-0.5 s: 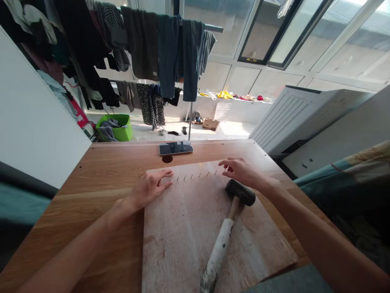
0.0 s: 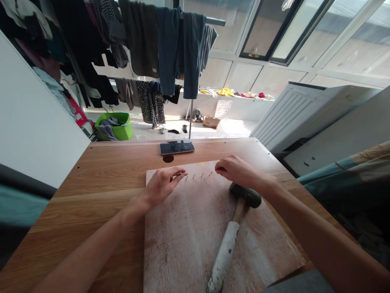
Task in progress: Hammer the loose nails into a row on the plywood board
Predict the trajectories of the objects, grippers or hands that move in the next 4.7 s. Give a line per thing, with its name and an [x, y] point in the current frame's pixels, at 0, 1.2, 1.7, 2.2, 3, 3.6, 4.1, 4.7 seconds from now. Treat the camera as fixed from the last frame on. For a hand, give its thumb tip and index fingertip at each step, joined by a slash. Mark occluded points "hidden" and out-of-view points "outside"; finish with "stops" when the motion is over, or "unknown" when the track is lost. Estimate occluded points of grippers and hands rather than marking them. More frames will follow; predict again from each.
rubber mallet with white handle: [234, 225] [234, 225] [234, 225] [234, 225] [226, 233] [251, 230] [234, 231] [215, 232]
plywood board: [204, 223] [203, 222] [126, 224] [132, 229] [189, 221] stops
left hand: [185, 177]/[188, 174] [135, 257]/[149, 239] unknown

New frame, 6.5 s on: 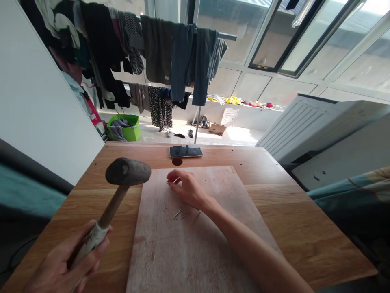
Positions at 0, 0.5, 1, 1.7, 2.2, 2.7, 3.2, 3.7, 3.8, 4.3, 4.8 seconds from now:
rubber mallet with white handle: [108, 215] [117, 209] [129, 204] [137, 207] [122, 210] [120, 210] [123, 208] [142, 199] [147, 199] [150, 201] [142, 202]
left hand: [106, 233]/[111, 223] [113, 229]/[114, 221] [125, 223]/[125, 211] [132, 226]/[133, 219] [126, 226]/[119, 222] [124, 226]/[119, 222] [115, 232]/[111, 215] [139, 219]/[137, 207] [139, 221]/[139, 206] [141, 222]/[141, 207] [136, 220]/[133, 211]
right hand: [172, 183]/[168, 183] [169, 184]/[164, 177] [168, 185]/[165, 174] [169, 187]/[170, 164] [188, 201]/[184, 204] [183, 176]/[179, 178] [180, 183]/[175, 184] [178, 184]/[174, 171] [179, 184]/[174, 170] [183, 183]/[178, 167] [194, 196]/[188, 199]

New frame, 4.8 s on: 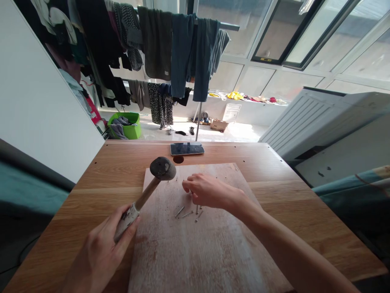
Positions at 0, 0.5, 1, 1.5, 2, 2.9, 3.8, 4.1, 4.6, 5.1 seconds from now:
rubber mallet with white handle: [142, 201] [141, 199] [164, 195] [147, 192] [141, 195] [172, 191] [150, 194] [157, 193] [181, 190] [165, 188]
steel nail: hidden hidden hidden hidden [197, 207] [197, 207] [201, 178] stops
steel nail: [199, 216] [199, 216] [199, 216] [199, 216] [199, 216] [199, 216] [199, 216] [199, 216] [199, 216] [206, 193]
left hand: [136, 220]/[133, 211] [136, 217]/[133, 209] [153, 213]/[154, 200] [141, 212]/[139, 201] [136, 218]/[133, 206] [161, 209]/[162, 196] [144, 214]/[141, 201] [150, 212]/[148, 200] [172, 204]/[173, 195] [161, 205]/[160, 195]
right hand: [195, 194]/[190, 197] [187, 181]/[183, 179] [189, 183]/[185, 169] [209, 200]/[200, 204] [199, 176]/[197, 176] [195, 182]/[190, 167] [205, 181]/[202, 181] [203, 180]/[201, 176] [204, 181]/[201, 166] [199, 225]/[195, 228]

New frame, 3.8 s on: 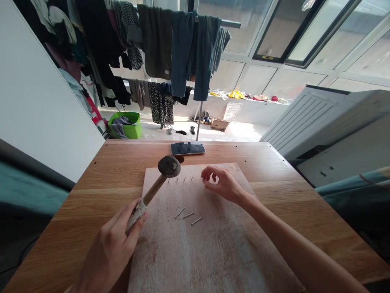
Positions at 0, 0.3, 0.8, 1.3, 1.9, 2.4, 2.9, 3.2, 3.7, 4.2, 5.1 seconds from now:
rubber mallet with white handle: [151, 195] [157, 194] [182, 190] [166, 189] [169, 189] [187, 186] [192, 186] [194, 187] [194, 186] [186, 184] [174, 180]
steel nail: [197, 221] [197, 221] [197, 221] [205, 195] [211, 177] stops
steel nail: [188, 216] [188, 216] [188, 216] [188, 216] [188, 216] [188, 216] [188, 216] [188, 216] [188, 216] [188, 216] [224, 177]
left hand: [144, 216]/[141, 202] [150, 213]/[148, 201] [173, 205]/[173, 195] [161, 206]/[160, 196] [165, 207]/[165, 197] [182, 203]/[182, 195] [183, 202]/[184, 192] [182, 203]/[183, 189] [184, 203]/[184, 188] [179, 202]/[178, 189] [171, 198]/[168, 187]
right hand: [206, 182]/[203, 181] [204, 180]/[202, 176] [205, 181]/[202, 166] [200, 226]/[196, 230] [214, 178]/[213, 177] [212, 179]/[209, 172] [215, 181]/[210, 165] [216, 180]/[210, 168] [214, 180]/[211, 169] [216, 180]/[219, 176] [227, 180]/[224, 175]

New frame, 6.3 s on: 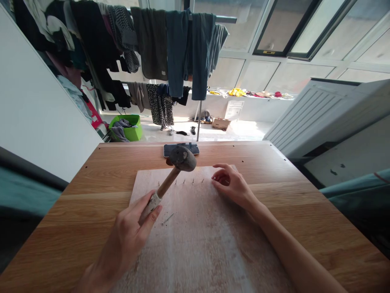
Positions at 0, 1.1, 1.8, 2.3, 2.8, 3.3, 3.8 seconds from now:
rubber mallet with white handle: [166, 186] [173, 188] [160, 185] [167, 186] [172, 189] [178, 191] [210, 189]
steel nail: [168, 219] hidden hidden [229, 177] [224, 180] stops
left hand: [160, 208]/[157, 192] [169, 211]/[168, 197] [157, 212]/[157, 202] [162, 212]/[161, 200] [166, 213]/[165, 199] [171, 215]/[169, 200] [202, 207]/[203, 197]
right hand: [214, 182]/[212, 169] [213, 180]/[216, 170] [180, 222]/[180, 228] [229, 179]/[231, 179] [226, 182]/[225, 178] [225, 181]/[223, 171] [226, 181]/[227, 168]

